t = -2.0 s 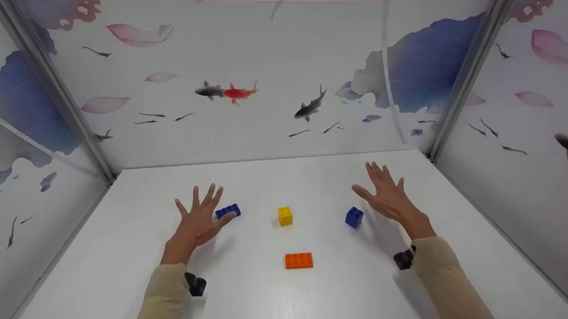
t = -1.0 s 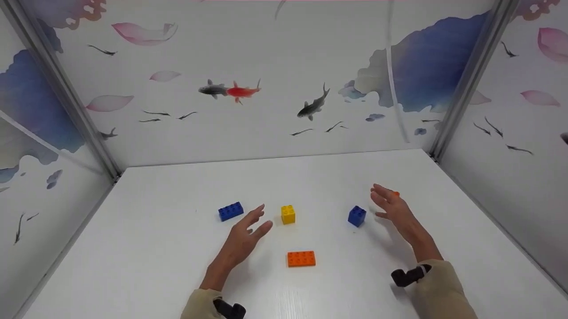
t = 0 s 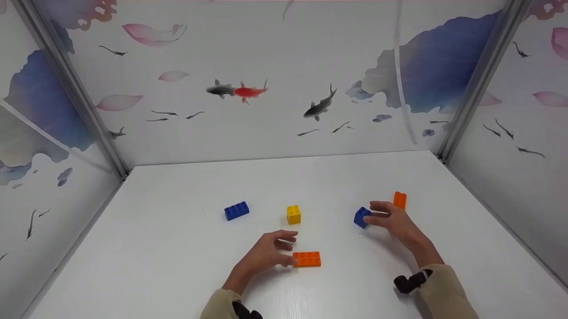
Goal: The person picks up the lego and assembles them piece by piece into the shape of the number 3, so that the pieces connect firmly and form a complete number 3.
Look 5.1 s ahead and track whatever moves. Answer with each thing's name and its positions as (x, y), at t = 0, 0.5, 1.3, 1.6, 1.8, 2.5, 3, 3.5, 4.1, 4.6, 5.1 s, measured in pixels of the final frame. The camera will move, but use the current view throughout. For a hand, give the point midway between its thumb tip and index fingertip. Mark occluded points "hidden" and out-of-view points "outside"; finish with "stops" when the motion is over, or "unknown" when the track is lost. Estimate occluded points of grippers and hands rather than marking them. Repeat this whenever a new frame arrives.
square blue lego brick: (362, 217) (363, 217) (360, 213) (356, 207) (351, 206) (328, 218) (319, 235) (314, 247) stops
left hand: (303, 245) (306, 254) stops
right hand: (370, 209) (369, 213) (367, 211) (365, 205) (360, 203) (336, 216) (326, 233) (320, 245) (321, 248) stops

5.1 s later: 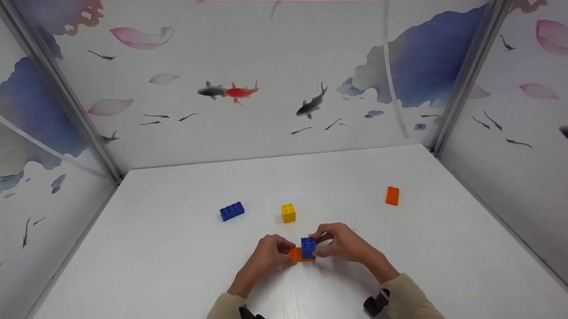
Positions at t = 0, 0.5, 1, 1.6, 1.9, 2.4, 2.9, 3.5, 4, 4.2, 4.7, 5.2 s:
long blue lego brick: (232, 211) (232, 211) (232, 211) (232, 211) (232, 211) (232, 210) (233, 210) (235, 210) (239, 202) (245, 205) (271, 217) (288, 223)
left hand: (300, 254) (301, 254) (292, 243) (256, 220) (244, 212) (231, 207) (232, 209) (234, 207) (238, 205) (245, 207) (270, 217) (286, 222)

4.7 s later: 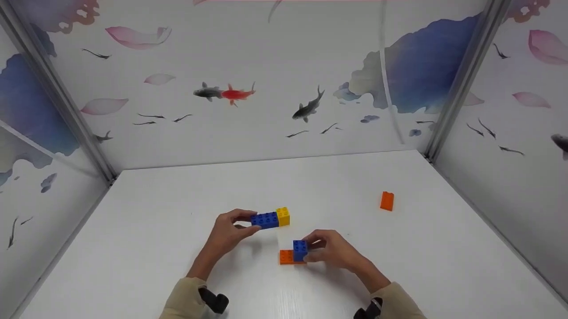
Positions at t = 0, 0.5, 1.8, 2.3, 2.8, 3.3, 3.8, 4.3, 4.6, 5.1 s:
long blue lego brick: (264, 221) (282, 227) (294, 238) stops
left hand: (264, 220) (280, 226) (292, 236) stops

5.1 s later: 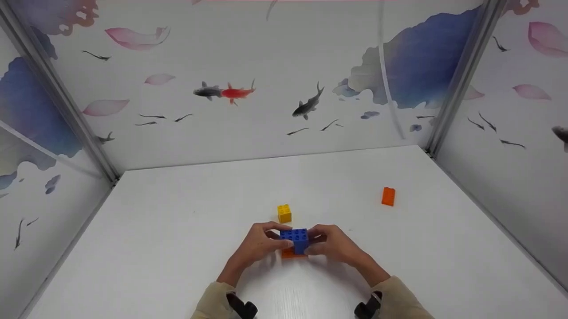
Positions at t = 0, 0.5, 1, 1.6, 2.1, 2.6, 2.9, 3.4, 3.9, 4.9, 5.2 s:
square yellow lego brick: (284, 213) (284, 213) (284, 213) (284, 213) (284, 213) (284, 213) (284, 213) (284, 213) (284, 213) (291, 204) (294, 200)
right hand: (307, 244) (308, 243) (307, 243) (308, 241) (313, 220) (307, 208) (303, 205) (297, 204) (293, 207) (297, 200) (301, 196)

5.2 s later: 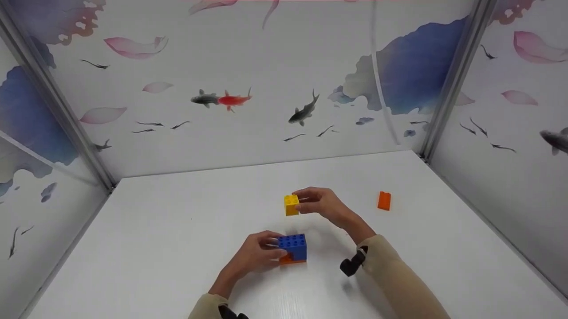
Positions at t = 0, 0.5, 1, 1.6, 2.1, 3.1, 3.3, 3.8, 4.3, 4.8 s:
square yellow lego brick: (291, 205) (298, 210) (299, 219) (300, 226) (299, 232) stops
right hand: (298, 201) (305, 206) (305, 216) (306, 221) (305, 228) (304, 231) stops

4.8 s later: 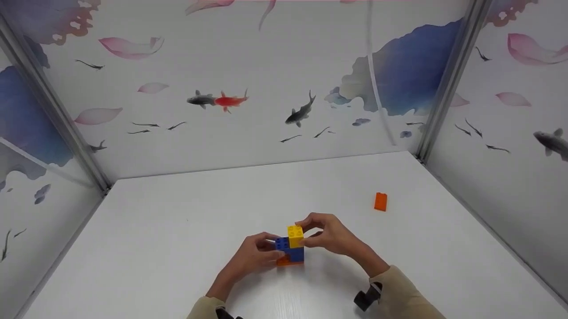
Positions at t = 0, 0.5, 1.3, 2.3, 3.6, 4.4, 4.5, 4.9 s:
right hand: (301, 235) (302, 234) (303, 234) (346, 201) (385, 190) (385, 202) stops

